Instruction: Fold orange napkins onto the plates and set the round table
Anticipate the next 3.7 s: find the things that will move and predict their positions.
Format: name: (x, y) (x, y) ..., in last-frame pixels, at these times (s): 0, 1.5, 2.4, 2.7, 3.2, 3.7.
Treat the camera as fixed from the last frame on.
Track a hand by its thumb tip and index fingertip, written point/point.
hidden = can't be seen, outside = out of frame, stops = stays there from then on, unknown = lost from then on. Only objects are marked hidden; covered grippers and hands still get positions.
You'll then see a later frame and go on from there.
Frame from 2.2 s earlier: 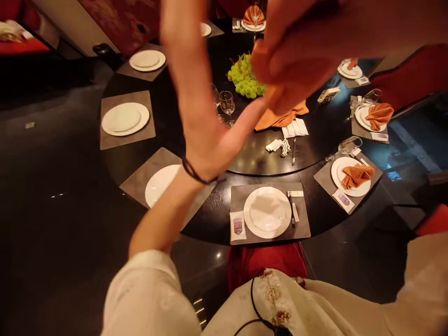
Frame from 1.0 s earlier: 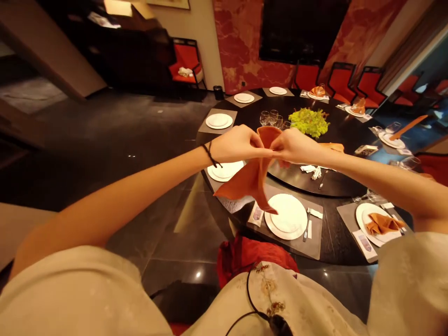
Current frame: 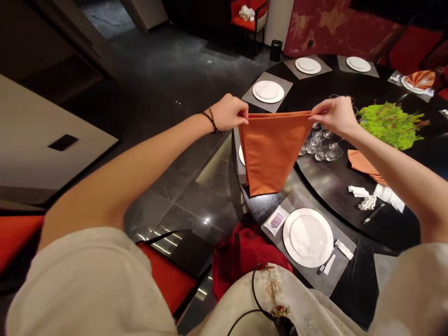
orange cloth napkin: (272, 149) (260, 159) (260, 173) (260, 172) (259, 178) (258, 178)
left hand: (248, 120)/(245, 121) (255, 190)/(260, 183) (243, 196)/(249, 190) (252, 193)/(257, 189) (242, 187)/(246, 187) (250, 194)/(256, 188)
right hand: (306, 114)/(310, 115) (266, 191)/(262, 182) (277, 197)/(269, 191) (269, 195)/(263, 190) (276, 188)/(270, 188) (262, 194)/(257, 187)

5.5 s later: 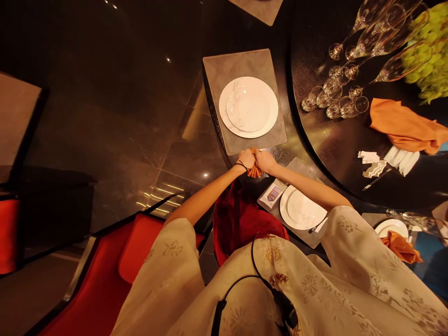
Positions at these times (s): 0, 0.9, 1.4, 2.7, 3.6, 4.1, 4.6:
orange cloth napkin: (255, 166) (258, 148) (259, 159) (255, 152) (255, 160) stops
right hand: (255, 155)/(256, 155) (261, 157)/(255, 150) (266, 152)/(264, 153) (259, 161)/(256, 141) (260, 154)/(263, 155) (260, 154)/(261, 156) (257, 161)/(256, 162)

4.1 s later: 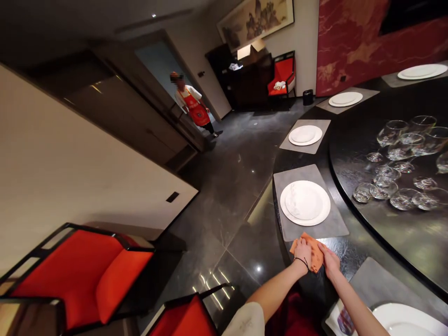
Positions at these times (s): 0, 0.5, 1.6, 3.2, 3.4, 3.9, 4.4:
orange cloth napkin: (311, 253) (310, 254) (301, 255) (298, 257) (298, 257) (299, 258) (376, 305)
left hand: (311, 251)/(307, 245) (309, 257)/(309, 255) (301, 262)/(299, 261) (294, 255)/(297, 257) (294, 255)/(296, 255) (300, 257)/(291, 248) unknown
right hand: (317, 244)/(319, 247) (313, 251)/(313, 254) (307, 262)/(301, 247) (299, 264)/(294, 265) (298, 265)/(291, 263) (310, 276)/(303, 272) (358, 304)/(347, 283)

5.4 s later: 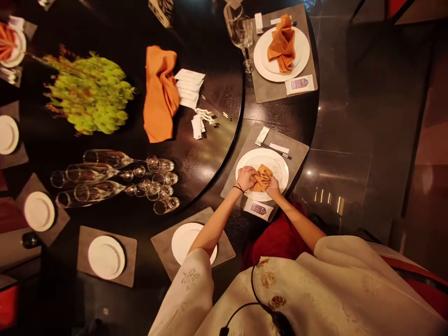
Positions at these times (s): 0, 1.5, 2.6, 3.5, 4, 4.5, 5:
tall wine glass: (112, 160) (112, 160) (112, 160) (176, 155) (213, 153) (213, 156) (212, 160)
small clear glass: (160, 178) (160, 178) (160, 178) (173, 178) (299, 146) (253, 136) (241, 141)
left hand: (254, 179)/(259, 177) (257, 181)/(257, 172) (182, 217)/(178, 216) unknown

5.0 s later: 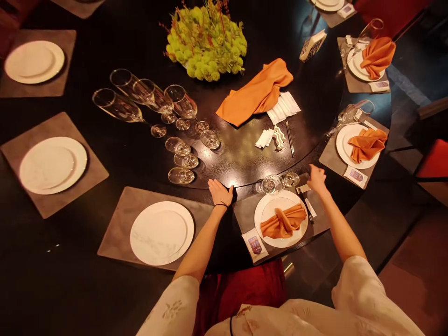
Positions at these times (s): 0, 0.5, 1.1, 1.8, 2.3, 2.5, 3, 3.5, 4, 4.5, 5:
pair of black chopsticks: (290, 137) (264, 139) (231, 142) (197, 225) (196, 231) (190, 225) (188, 225) (202, 230) (186, 235) (184, 237) (182, 236)
white chopstick rest: hidden hidden (230, 156) (208, 221) (207, 224) (205, 224) (205, 224) (203, 222) stops
stacked white plates: (162, 232) (162, 232) (162, 232) (161, 232) (156, 233) (151, 231) (148, 231) stops
left hand: (230, 185)/(213, 180) (212, 186)/(195, 179) (163, 175)/(154, 164) (145, 234)/(144, 226) (143, 230)/(138, 226) (138, 231)/(133, 227) (131, 230)/(129, 225) (194, 222)/(202, 214) stops

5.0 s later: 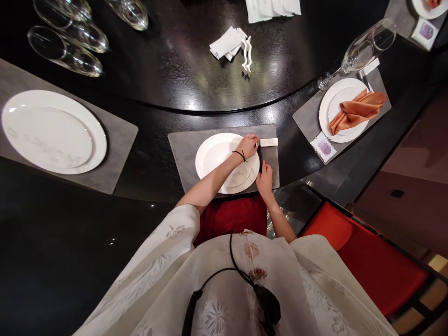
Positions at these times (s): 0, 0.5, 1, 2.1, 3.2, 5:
left hand: (256, 147)/(261, 140) (208, 143)/(209, 141) (240, 143)/(241, 136) (259, 144)/(260, 141) (230, 124)/(221, 108) (207, 154)/(212, 154)
right hand: (261, 174)/(263, 161) (254, 182)/(252, 181) (264, 172)/(262, 171) (264, 164)/(262, 163) (262, 134)/(261, 126) (291, 6)/(295, 4)

